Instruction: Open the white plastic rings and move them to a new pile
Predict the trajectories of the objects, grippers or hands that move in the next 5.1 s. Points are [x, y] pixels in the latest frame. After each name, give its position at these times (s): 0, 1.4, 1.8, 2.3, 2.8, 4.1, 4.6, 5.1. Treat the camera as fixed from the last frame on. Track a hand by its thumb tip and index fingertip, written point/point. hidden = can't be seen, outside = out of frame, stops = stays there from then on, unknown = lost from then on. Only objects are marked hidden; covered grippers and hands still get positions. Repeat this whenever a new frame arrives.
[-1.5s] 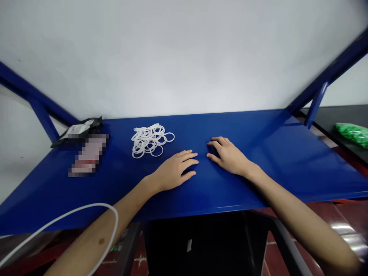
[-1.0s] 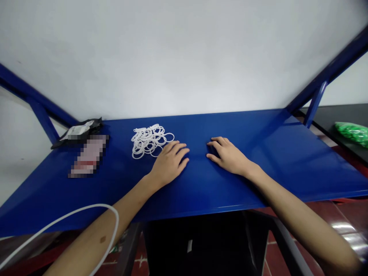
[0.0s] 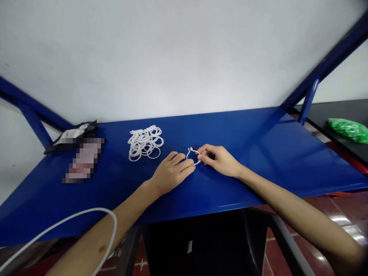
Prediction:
white plastic ring: [193, 157] [192, 163] [227, 137] [230, 136] [234, 135] stops
white plastic ring: [154, 153] [154, 153] [164, 153] [178, 154] [195, 155] [207, 144] [230, 136] [229, 133]
white plastic ring: hidden hidden hidden hidden [151, 153] hidden [159, 150] [189, 162]
left hand: [191, 166]/[194, 169] [190, 162]/[194, 160] [167, 146]/[163, 143] [162, 144]/[160, 147] [190, 163]/[192, 162] [169, 146]/[171, 141] [156, 144]/[158, 141] [185, 157]/[187, 155]
right hand: [198, 156]/[197, 156] [195, 166]/[194, 166] [226, 137]/[229, 137] [217, 139]/[221, 134] [198, 153]/[199, 154] [204, 147]/[205, 148] [222, 134]/[226, 133] [195, 162]/[193, 162]

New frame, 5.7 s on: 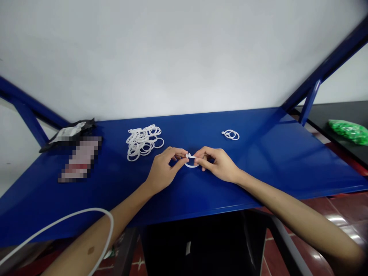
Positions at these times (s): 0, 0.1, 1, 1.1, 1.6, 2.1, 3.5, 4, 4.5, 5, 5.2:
white plastic ring: [192, 161] [192, 161] [222, 131] [225, 131] [225, 132] [223, 132] [223, 132] hidden hidden hidden hidden
white plastic ring: [158, 143] [158, 143] [158, 143] [158, 143] [183, 152] [190, 160] [193, 162] [222, 131] [221, 134] stops
left hand: [186, 157]/[187, 155] [186, 157]/[187, 156] [167, 146]/[164, 143] [165, 146]/[162, 146] [183, 157]/[183, 160] [187, 159]/[186, 161] [190, 162]/[194, 164] [148, 132]/[149, 133] [138, 134]/[142, 134] [147, 139]/[145, 140] [145, 135]/[144, 135]
right hand: [194, 161]/[194, 160] [194, 161]/[194, 160] [219, 135]/[220, 136] [223, 133]/[224, 133] [222, 135]/[223, 132] [193, 161]/[194, 159] [192, 168]/[195, 167] [225, 133]/[220, 133] [221, 136]/[217, 133] [215, 140]/[213, 137] [211, 144]/[209, 141]

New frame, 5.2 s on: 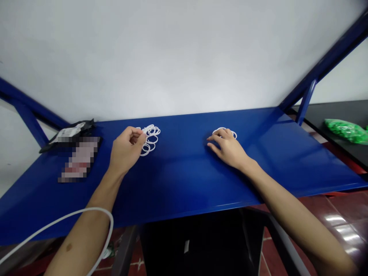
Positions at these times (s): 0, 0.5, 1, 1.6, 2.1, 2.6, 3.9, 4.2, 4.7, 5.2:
white plastic ring: [140, 138] [188, 157] [191, 156] [190, 165] [219, 135] [214, 138] stops
left hand: [144, 135]/[143, 135] [186, 166]/[190, 167] [185, 157]/[185, 156] [185, 165]/[189, 167] [163, 144]/[161, 140] [159, 143]/[159, 145] [171, 149]/[171, 152] [167, 147]/[167, 150] [165, 150]/[168, 150] [176, 155]/[178, 150]
right hand: [209, 143]/[208, 141] [193, 153]/[192, 155] [192, 159]/[191, 159] [189, 167]/[192, 168] [222, 137]/[218, 139] [225, 136]/[218, 136] [223, 139]/[226, 140] [224, 143]/[229, 142] [223, 139]/[222, 136] [192, 159]/[186, 149]

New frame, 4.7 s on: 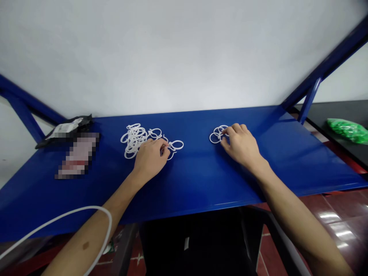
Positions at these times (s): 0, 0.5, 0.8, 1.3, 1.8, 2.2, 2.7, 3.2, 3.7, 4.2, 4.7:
white plastic ring: [177, 145] [178, 144] [186, 151] [187, 150] [189, 157] [190, 160] [225, 137] [225, 142] stops
white plastic ring: hidden hidden hidden hidden hidden hidden [169, 154] [168, 156] [188, 158] [190, 162] [231, 137]
left hand: [165, 148]/[168, 147] [176, 153]/[178, 147] [180, 154]/[185, 152] [180, 148]/[181, 147] [185, 154]/[186, 154] [188, 157]/[190, 157] [168, 152]/[175, 146] [171, 151]/[172, 151] [185, 154]/[185, 155] [187, 159]/[188, 162] [169, 147]/[166, 142]
right hand: [224, 137]/[224, 134] [193, 157]/[187, 147] [190, 157]/[189, 155] [191, 159]/[190, 146] [194, 157]/[194, 160] [192, 162]/[192, 162] [226, 132]/[225, 134] [227, 132]/[229, 135] [190, 160]/[190, 162] [192, 164]/[191, 166] [230, 132]/[228, 133]

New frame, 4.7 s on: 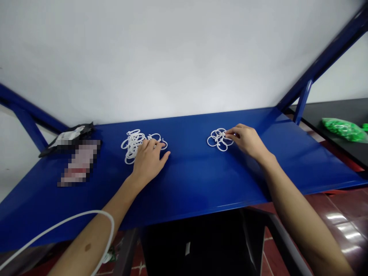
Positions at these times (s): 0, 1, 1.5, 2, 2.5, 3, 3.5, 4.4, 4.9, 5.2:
white plastic ring: [162, 144] [188, 160] [189, 160] [188, 167] [234, 133] [234, 140] stops
white plastic ring: [154, 153] [154, 153] [154, 153] [154, 153] [154, 153] [157, 153] [163, 156] [185, 162] [184, 161] [187, 166]
left hand: [168, 152]/[166, 147] [190, 168]/[189, 170] [185, 159]/[186, 156] [186, 163]/[187, 166] [168, 150]/[166, 146] [166, 151]/[164, 148] [166, 151]/[167, 149] [186, 159]/[188, 158] [189, 159]/[192, 158] [187, 160]/[185, 159]
right hand: [227, 135]/[225, 136] [190, 161]/[190, 163] [193, 160]/[193, 158] [193, 169]/[191, 171] [235, 127]/[231, 128] [234, 136]/[230, 135] [209, 144]/[206, 143] [190, 162]/[192, 164] [191, 164]/[189, 153] [194, 168]/[190, 167]

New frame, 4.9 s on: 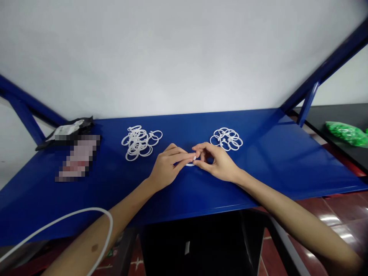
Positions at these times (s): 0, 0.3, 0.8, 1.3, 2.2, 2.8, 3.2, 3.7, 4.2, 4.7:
white plastic ring: [191, 160] [193, 165] [227, 143] [227, 145] hidden hidden hidden hidden hidden hidden
white plastic ring: [152, 140] [152, 140] [154, 141] [155, 141] [191, 158] [194, 165] [232, 135] [236, 138] hidden hidden
white plastic ring: [157, 135] [157, 135] [157, 135] [157, 135] [157, 135] [157, 135] [157, 135] [175, 144] [202, 156] [202, 160]
left hand: [192, 158]/[195, 157] [190, 159]/[188, 157] [163, 142]/[159, 138] [161, 142]/[160, 144] [186, 155]/[187, 149] [190, 161]/[192, 161] [168, 144]/[167, 139] [172, 148]/[173, 149] [190, 166]/[193, 168] [188, 160]/[190, 160]
right hand: [194, 163]/[193, 152] [198, 168]/[193, 166] [222, 135]/[222, 136] [225, 138]/[227, 137] [195, 158]/[195, 160] [195, 165]/[192, 166] [230, 131]/[227, 131] [231, 130]/[229, 132] [196, 156]/[196, 154] [195, 162]/[196, 164]

